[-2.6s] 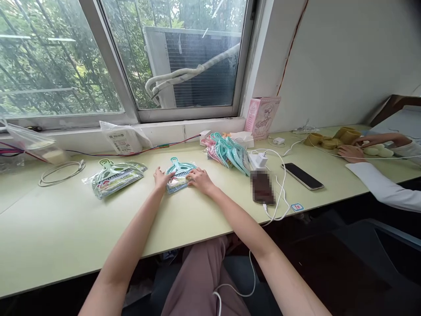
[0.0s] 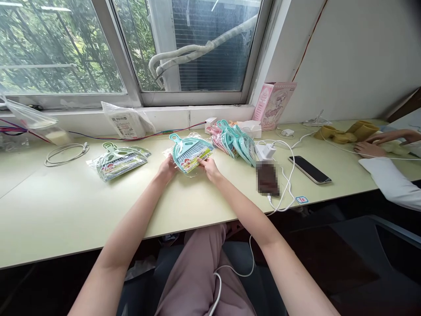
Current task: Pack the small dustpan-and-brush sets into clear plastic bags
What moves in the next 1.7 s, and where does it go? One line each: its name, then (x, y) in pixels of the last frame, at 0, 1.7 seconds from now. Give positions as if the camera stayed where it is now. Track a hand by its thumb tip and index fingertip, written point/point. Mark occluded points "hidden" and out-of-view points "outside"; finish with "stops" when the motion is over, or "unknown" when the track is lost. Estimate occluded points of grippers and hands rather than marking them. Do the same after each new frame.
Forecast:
teal dustpan-and-brush set: (191, 152) (204, 146)
clear plastic bag: (184, 160) (147, 153)
left hand: (173, 152)/(177, 155) (148, 154)/(130, 150)
right hand: (196, 158)/(197, 157) (208, 152)/(211, 152)

